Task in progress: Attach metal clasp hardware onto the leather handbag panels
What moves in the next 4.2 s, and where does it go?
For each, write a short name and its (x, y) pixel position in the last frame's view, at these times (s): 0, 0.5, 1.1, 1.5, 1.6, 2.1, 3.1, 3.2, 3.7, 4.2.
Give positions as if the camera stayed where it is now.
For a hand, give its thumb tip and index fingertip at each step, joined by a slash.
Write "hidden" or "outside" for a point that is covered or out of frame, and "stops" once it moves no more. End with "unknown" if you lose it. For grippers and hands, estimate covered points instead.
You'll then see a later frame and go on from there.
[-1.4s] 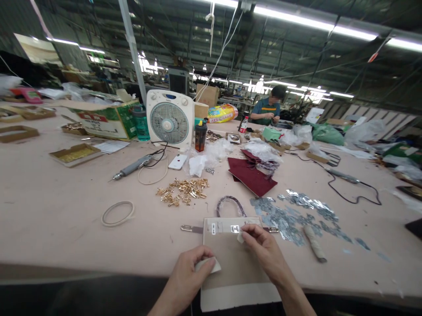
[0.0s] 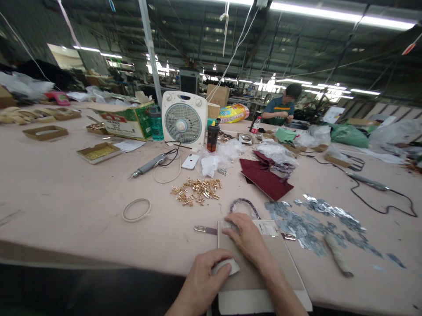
strip of masking tape: (229, 267) (228, 272) (205, 315) (222, 284) (222, 284) (222, 287) (226, 268) stops
left hand: (230, 266)/(237, 260) (223, 272)/(231, 240) (221, 274)/(231, 246) (227, 272)/(231, 279) (227, 271)/(234, 278) (230, 272)/(235, 280) (231, 257)/(230, 268) (231, 258)/(230, 267) (232, 257)/(230, 268) (230, 255)/(227, 266)
right hand: (226, 228)/(224, 218) (235, 244)/(229, 233) (229, 270)/(220, 268) (235, 269)/(229, 273) (235, 270)/(229, 273) (237, 270)/(234, 277) (250, 225)/(250, 232) (248, 224)/(249, 232) (246, 233)/(244, 217) (249, 225)/(245, 221)

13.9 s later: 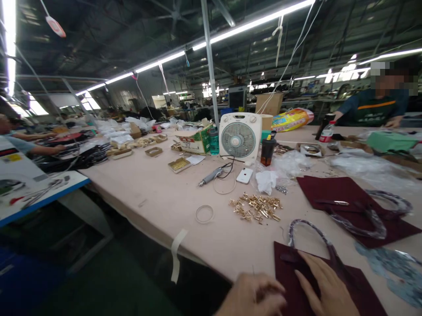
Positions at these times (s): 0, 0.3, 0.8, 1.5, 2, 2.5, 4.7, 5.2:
maroon handbag panel with handle: (323, 288) (318, 284) (340, 313) (348, 310) stops
thin roll of tape: (204, 213) (205, 214) (237, 237) (242, 239) (239, 237) (234, 235) (208, 218) (208, 218)
gold metal clasp: hidden hidden hidden hidden hidden hidden (312, 251) (317, 260)
right hand: (299, 275)/(299, 254) (303, 275)/(305, 255) (276, 265)/(272, 245) (260, 254)/(254, 251) (262, 256)/(257, 257) (260, 264)/(254, 268) (326, 249)/(323, 249) (332, 262)/(323, 254)

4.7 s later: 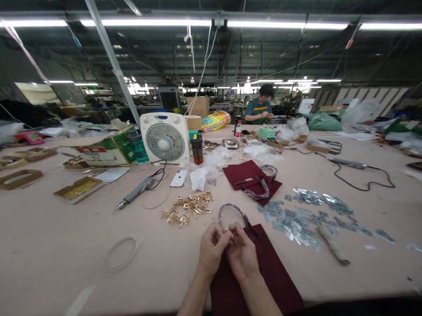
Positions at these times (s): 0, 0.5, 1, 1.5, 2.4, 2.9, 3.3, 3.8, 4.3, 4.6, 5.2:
gold metal clasp: (229, 233) (233, 239) (231, 239) (235, 237) (236, 240) (234, 240) (255, 234) (257, 236) (250, 232) (249, 234) (252, 238)
left hand: (228, 233)/(221, 240) (236, 241)/(234, 241) (235, 241)/(234, 241) (238, 242)/(233, 237) (240, 244)/(236, 240) (236, 244)/(236, 241) (240, 245)/(234, 226) (256, 239)/(260, 227) (249, 238)/(252, 221) (249, 238)/(253, 226) (250, 241)/(254, 230)
right hand: (237, 226)/(236, 227) (241, 235)/(237, 230) (238, 235)/(233, 230) (239, 240)/(236, 232) (240, 241)/(236, 234) (236, 241)/(234, 241) (259, 231)/(256, 235) (256, 233)/(253, 228) (256, 238)/(253, 234) stops

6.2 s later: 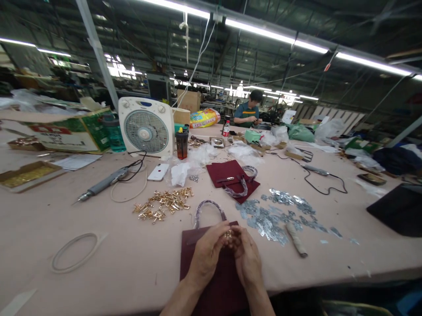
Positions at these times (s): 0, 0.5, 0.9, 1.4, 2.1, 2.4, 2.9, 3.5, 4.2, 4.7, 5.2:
gold metal clasp: (229, 236) (225, 230) (221, 226) (225, 228) (220, 234) (220, 234) (220, 233) (219, 235) (221, 234) stops
left hand: (224, 237)/(231, 228) (222, 258)/(232, 245) (202, 250)/(194, 234) (193, 228)/(202, 229) (193, 232)/(210, 232) (194, 231)/(211, 232) unknown
right hand: (243, 231)/(231, 228) (226, 255)/(220, 243) (222, 230)/(221, 222) (226, 233)/(224, 225) (225, 237)/(221, 231) (226, 240)/(219, 231) (226, 239)/(220, 232) (224, 239)/(217, 232) (223, 242)/(215, 232) (224, 239)/(215, 235) (226, 242)/(214, 234)

